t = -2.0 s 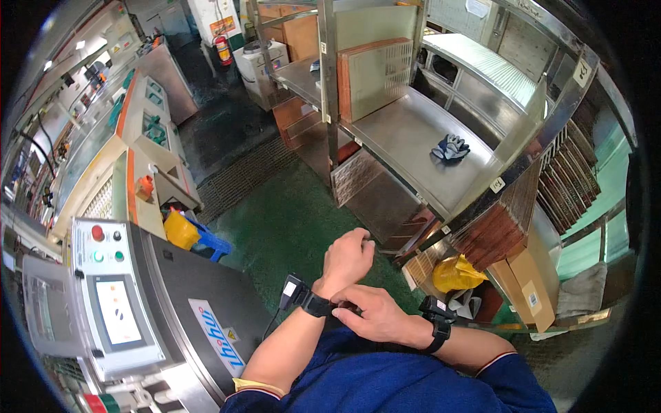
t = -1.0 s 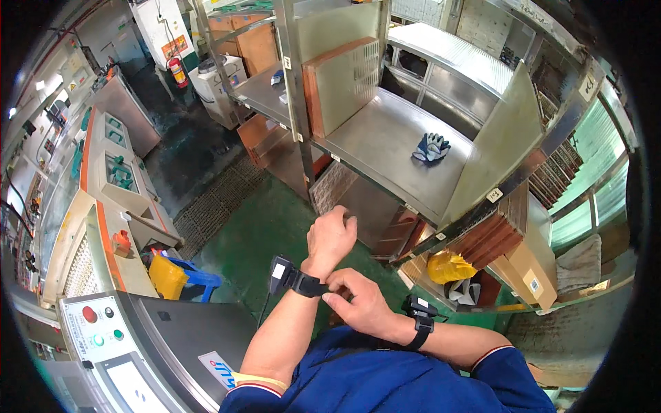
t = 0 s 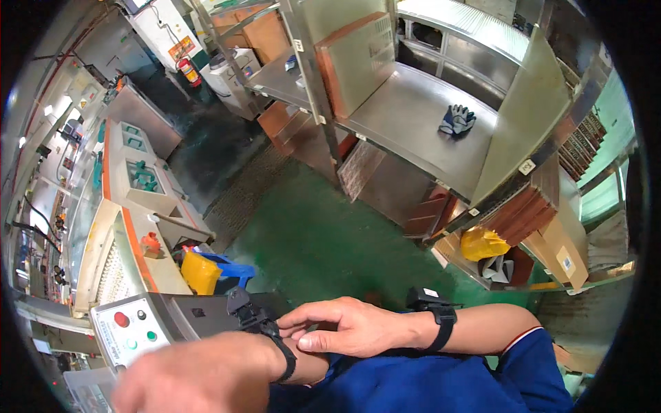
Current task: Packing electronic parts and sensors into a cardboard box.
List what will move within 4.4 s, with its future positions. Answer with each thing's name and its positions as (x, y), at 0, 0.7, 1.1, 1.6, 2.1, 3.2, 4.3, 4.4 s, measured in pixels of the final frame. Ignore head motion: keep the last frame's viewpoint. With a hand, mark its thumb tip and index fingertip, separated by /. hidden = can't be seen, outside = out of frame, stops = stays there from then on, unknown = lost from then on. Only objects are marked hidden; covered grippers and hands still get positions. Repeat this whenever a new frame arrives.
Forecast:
left hand: (137, 400)/(149, 412) outside outside outside outside (433, 339)/(443, 322) (465, 241)/(481, 242) (452, 216)/(467, 221)
right hand: (303, 343)/(281, 327) (288, 355)/(272, 330) (299, 342)/(290, 323) (316, 324)/(307, 314) (323, 294)/(311, 294) (378, 275)/(369, 276) (373, 261)/(365, 256) (372, 262)/(364, 256)

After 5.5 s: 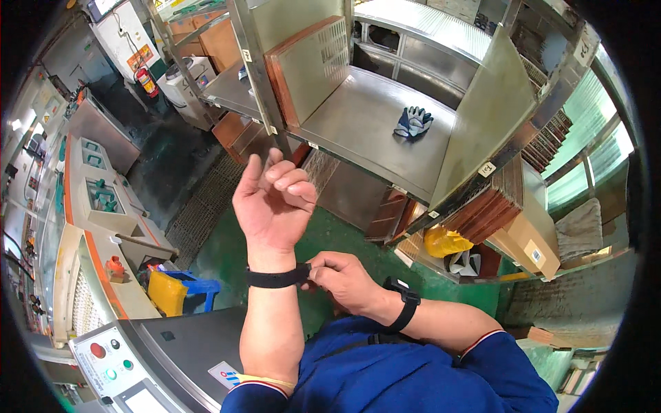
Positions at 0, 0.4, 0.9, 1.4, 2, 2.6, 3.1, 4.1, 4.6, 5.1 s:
black wrist camera with strap: hidden hidden (287, 286) (275, 319) (210, 318) (221, 320) (235, 315) (277, 291) (306, 268) (378, 270)
left hand: (256, 159)/(276, 151) (243, 159)/(267, 148) (206, 175)/(227, 161) (102, 307)/(109, 309) unknown
right hand: (308, 272)/(305, 279) (296, 278)/(297, 288) (312, 281)/(307, 285) (307, 314)/(302, 311) (271, 366)/(258, 349) (264, 345)/(254, 333) (273, 336)/(270, 325) (290, 303)/(289, 294) (328, 255)/(327, 258) (398, 260)/(397, 252)

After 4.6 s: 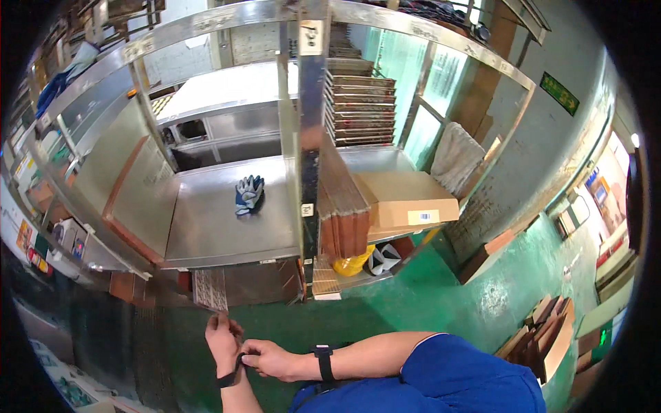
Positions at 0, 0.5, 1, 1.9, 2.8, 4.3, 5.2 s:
black wrist camera with strap: (231, 376) (282, 344) (344, 328) (360, 284) (364, 290) (447, 237) (452, 218)
small black lens cap: hidden hidden hidden hidden hidden (413, 185) (373, 211)
left hand: (219, 313)/(224, 314) (273, 304)/(275, 298) (353, 298)/(350, 285) (378, 305)/(364, 289) (352, 287)/(347, 288) (384, 133)/(365, 121) (377, 208)/(374, 203)
right hand: (239, 357)/(240, 359) (292, 326)/(287, 320) (354, 301)/(346, 293) (375, 283)/(373, 274) (380, 280)/(370, 275) (458, 239)/(455, 233) (461, 226)/(462, 220)

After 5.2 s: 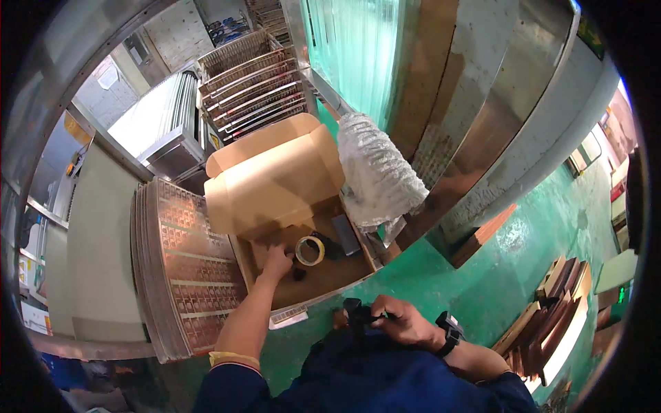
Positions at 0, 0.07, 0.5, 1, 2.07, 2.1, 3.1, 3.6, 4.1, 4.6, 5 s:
black wrist camera with strap: (358, 314) (357, 312) (329, 311) (310, 331) (295, 324) (297, 322) (317, 302) (306, 307) stops
small black lens cap: (288, 256) (290, 253) (279, 260) (274, 294) (246, 290) (244, 291) (249, 286) (282, 303) (276, 306) (276, 319) (289, 318)
left hand: (292, 254)/(288, 246) (293, 257)/(290, 249) (276, 261)/(269, 254) (272, 306)/(270, 285) (225, 298)/(233, 284) (226, 297)/(234, 283) (245, 295)/(238, 281) (276, 305)/(270, 305) (276, 314)/(270, 298) (285, 327)/(287, 313) (298, 322)/(295, 309)
right hand: (375, 325)/(376, 318) (373, 323)/(373, 316) (348, 315)/(350, 312) (332, 325)/(332, 318) (310, 310)/(311, 304) (312, 308)/(312, 302) (330, 288)/(330, 281) (319, 298)/(316, 290) (308, 288)/(306, 283) (306, 287)/(305, 287) (313, 289)/(304, 290)

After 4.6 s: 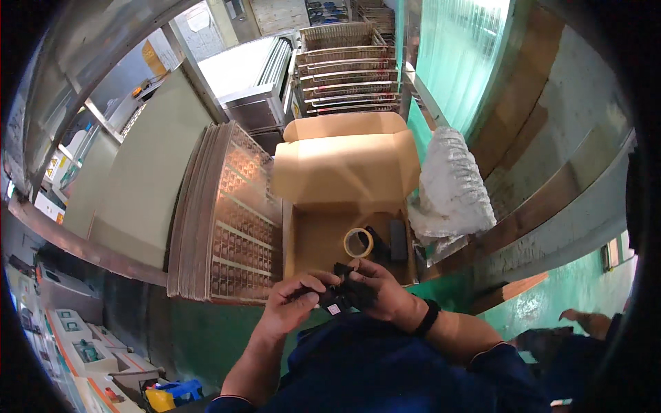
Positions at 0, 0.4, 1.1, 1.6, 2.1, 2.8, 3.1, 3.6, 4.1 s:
small black lens cap: (306, 294) (320, 296) (314, 294) (319, 295) (318, 296) (326, 301) (315, 285) (316, 272) (311, 267)
left hand: (320, 303)/(328, 290) (334, 302)/(337, 289) (313, 296)/(326, 278) (318, 302)/(327, 284) (316, 299)/(328, 284) (333, 311)/(332, 287) (317, 292)/(326, 276) (299, 271)/(316, 263) (297, 263)/(315, 255)
right hand: (352, 273)/(351, 272) (355, 277)/(346, 276) (347, 289)/(345, 287) (352, 284)/(349, 285) (347, 293)/(350, 283) (359, 281)/(351, 282) (352, 285)/(354, 281) (348, 284)/(348, 284) (358, 275)/(357, 275)

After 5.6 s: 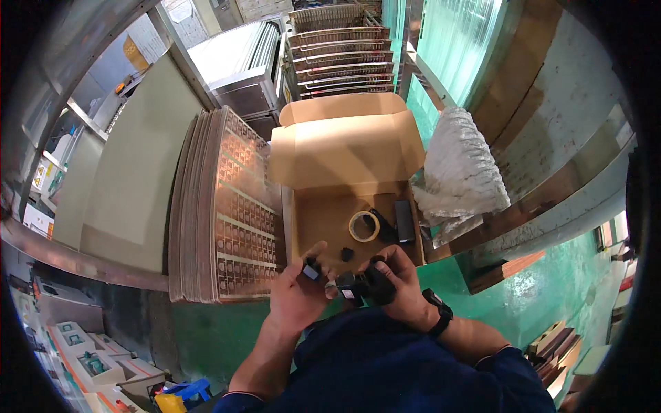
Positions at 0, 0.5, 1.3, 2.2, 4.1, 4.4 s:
black wrist camera with strap: (365, 287) (363, 287) (354, 291) (356, 290) (367, 276) (358, 263)
small black lens cap: (311, 269) (313, 273) (321, 269) (332, 283) (344, 280) (340, 261)
left hand: (292, 255)/(321, 248) (294, 270)/(318, 255) (323, 269)/(327, 251) (324, 284)/(338, 273) (355, 287)/(352, 265) (339, 271)/(327, 246)
right hand: (375, 265)/(380, 261) (375, 267)/(378, 262) (365, 272)/(368, 267) (364, 267)/(363, 266) (369, 265)/(364, 258) (373, 247)/(368, 246)

